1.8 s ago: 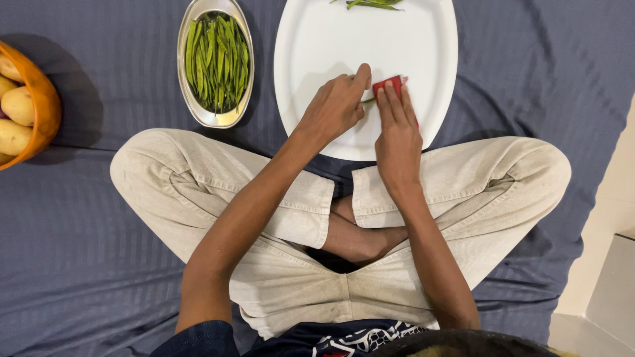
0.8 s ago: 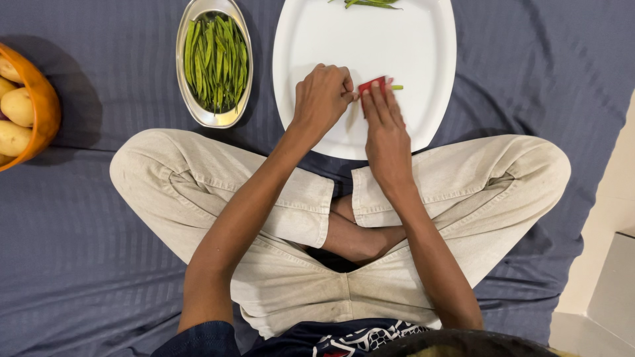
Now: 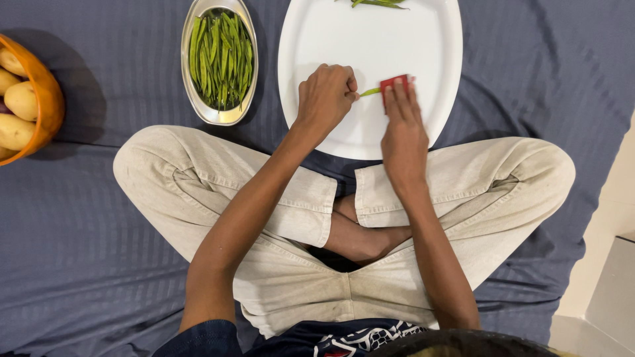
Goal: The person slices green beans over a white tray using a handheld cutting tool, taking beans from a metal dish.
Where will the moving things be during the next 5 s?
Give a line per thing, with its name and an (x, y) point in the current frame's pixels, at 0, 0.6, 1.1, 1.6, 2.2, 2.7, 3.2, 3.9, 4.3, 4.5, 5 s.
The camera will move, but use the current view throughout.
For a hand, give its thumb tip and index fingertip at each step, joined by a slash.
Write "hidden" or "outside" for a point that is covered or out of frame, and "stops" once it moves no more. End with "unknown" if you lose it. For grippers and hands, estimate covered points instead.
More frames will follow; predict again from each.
left hand: (355, 95)/(350, 94) (354, 97)/(351, 91) (352, 95)/(355, 89) (363, 100)/(362, 97) (362, 93)/(359, 95) (357, 96)/(364, 78) (359, 97)/(362, 82) (357, 90)/(361, 80) (358, 90)/(364, 80) (363, 90)/(362, 82) (357, 93)/(349, 71)
right hand: (401, 117)/(390, 86) (403, 115)/(394, 85) (397, 119)/(382, 88) (406, 114)/(401, 85) (396, 120)/(386, 87) (401, 120)/(391, 86) (403, 118)/(392, 87) (395, 121)/(383, 86) (407, 116)/(398, 82) (391, 123)/(377, 89) (402, 123)/(393, 87)

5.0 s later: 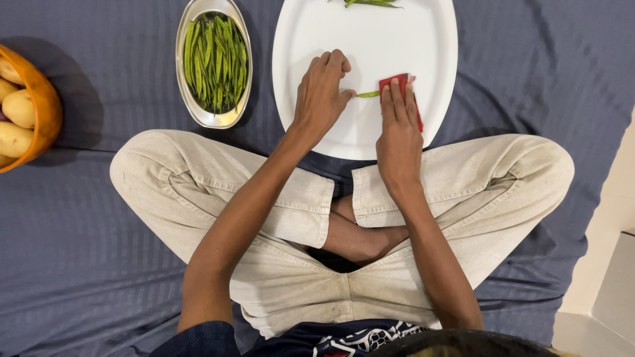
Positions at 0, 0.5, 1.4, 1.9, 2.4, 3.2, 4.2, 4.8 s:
flat red pad-like tool: (400, 95) (405, 94) (377, 98) (392, 93) (406, 92) (382, 92) (389, 94) (398, 90)
left hand: (353, 93)/(344, 71) (350, 94)/(340, 74) (350, 95)/(345, 81) (362, 99)/(360, 96) (356, 93)/(358, 97) (362, 92)/(361, 88) (360, 90)/(358, 89) (354, 94)/(352, 83)
right hand: (398, 122)/(388, 86) (404, 119)/(396, 85) (382, 126)/(362, 92) (390, 113)/(381, 87) (403, 109)/(399, 83) (380, 112)/(371, 88) (394, 118)/(378, 88) (397, 111)/(387, 84)

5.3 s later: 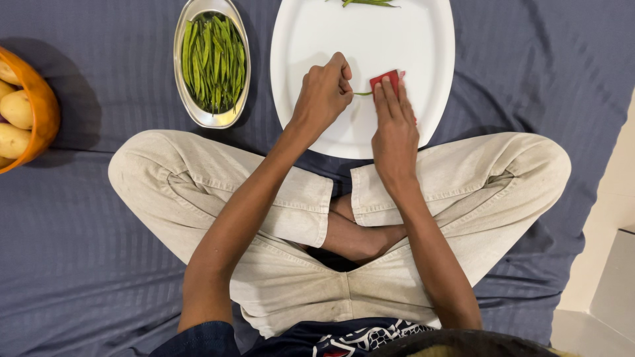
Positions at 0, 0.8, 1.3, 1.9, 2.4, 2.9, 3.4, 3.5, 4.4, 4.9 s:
flat red pad-like tool: (391, 91) (375, 96) (374, 96) (375, 95) (414, 82) (389, 86) (393, 86) (400, 86) (377, 91) (384, 91)
left hand: (348, 90)/(346, 79) (346, 90)/(345, 79) (349, 93)/(348, 80) (351, 96)/(352, 82) (348, 91)/(353, 84) (347, 95)/(355, 87) (351, 92)/(350, 87) (351, 92)/(350, 84) (351, 91)/(350, 81) (359, 90)/(358, 85)
right hand: (392, 117)/(379, 84) (378, 125)/(359, 93) (377, 125)/(359, 92) (378, 122)/(360, 92) (412, 107)/(406, 75) (387, 106)/(383, 76) (388, 109)/(383, 80) (393, 107)/(393, 77) (371, 115)/(365, 86) (380, 114)/(371, 85)

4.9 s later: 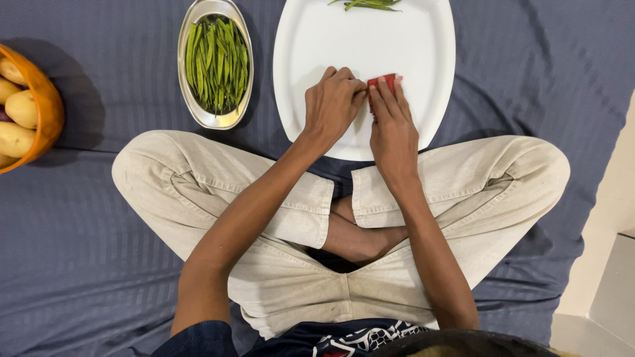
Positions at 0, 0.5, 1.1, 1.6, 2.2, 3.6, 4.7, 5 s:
flat red pad-like tool: (387, 94) (403, 89) (394, 95) (395, 96) (379, 97) (394, 101) (402, 98) (402, 98)
green bean: (379, 89) (380, 91) (378, 91) (378, 92) (375, 91) (358, 82) (369, 1) (369, 1)
left hand: (362, 93)/(361, 88) (360, 95)/(358, 95) (355, 95)/(356, 81) (349, 101)/(359, 86) (354, 88)/(361, 77) (329, 79)/(341, 56) (162, 31)/(156, 27) (179, 26)/(172, 19)
right hand: (383, 117)/(374, 87) (400, 111)/(395, 79) (393, 118)/(386, 83) (394, 118)/(386, 84) (378, 118)/(365, 91) (394, 121)/(384, 90) (395, 114)/(394, 88) (394, 114)/(394, 86)

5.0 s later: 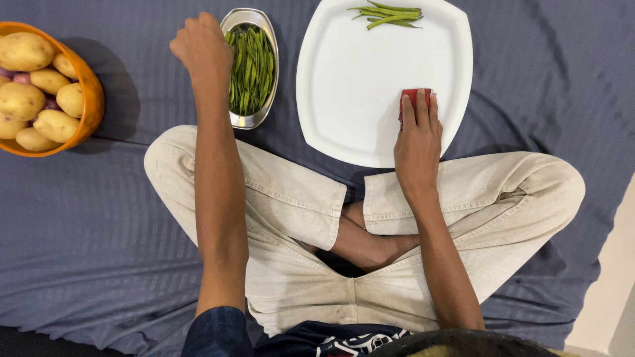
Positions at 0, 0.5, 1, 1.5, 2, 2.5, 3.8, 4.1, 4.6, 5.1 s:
flat red pad-like tool: (417, 109) (417, 109) (417, 109) (430, 104) (400, 100) (397, 102) (405, 99) (405, 101) (408, 99) (420, 98)
long pointed green bean: hidden hidden (238, 42) (382, 72) (398, 90) (397, 92) stops
left hand: (212, 35)/(207, 29) (219, 37)/(221, 35) (228, 40)/(223, 36) (378, 57)/(371, 49) (371, 96)/(368, 92) (367, 96)/(365, 94) (364, 99)/(364, 89) (365, 99)/(370, 90) (366, 100)/(367, 95) (367, 105)/(365, 103)
right hand: (408, 124)/(409, 98) (406, 122)/(407, 97) (407, 122)/(409, 98) (428, 118)/(434, 88) (398, 117)/(392, 88) (394, 124)/(383, 91) (406, 121)/(392, 86) (408, 126)/(390, 88) (409, 123)/(396, 85) (420, 121)/(412, 85)

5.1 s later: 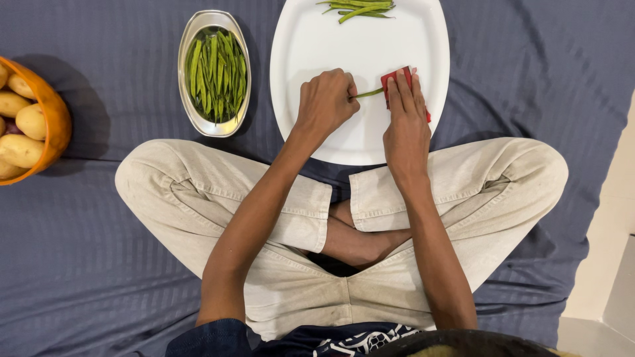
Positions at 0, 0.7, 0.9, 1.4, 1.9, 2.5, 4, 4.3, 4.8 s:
flat red pad-like tool: (403, 90) (393, 97) (376, 104) (376, 104) (390, 103) (395, 105) (400, 104) (385, 106) (400, 107)
right hand: (404, 113)/(393, 78) (394, 120)/(382, 82) (381, 131)/(361, 94) (380, 129)/(362, 94) (396, 128)/(378, 89) (397, 133)/(386, 89) (402, 129)/(393, 89) (390, 140)/(373, 95) (397, 130)/(390, 91)

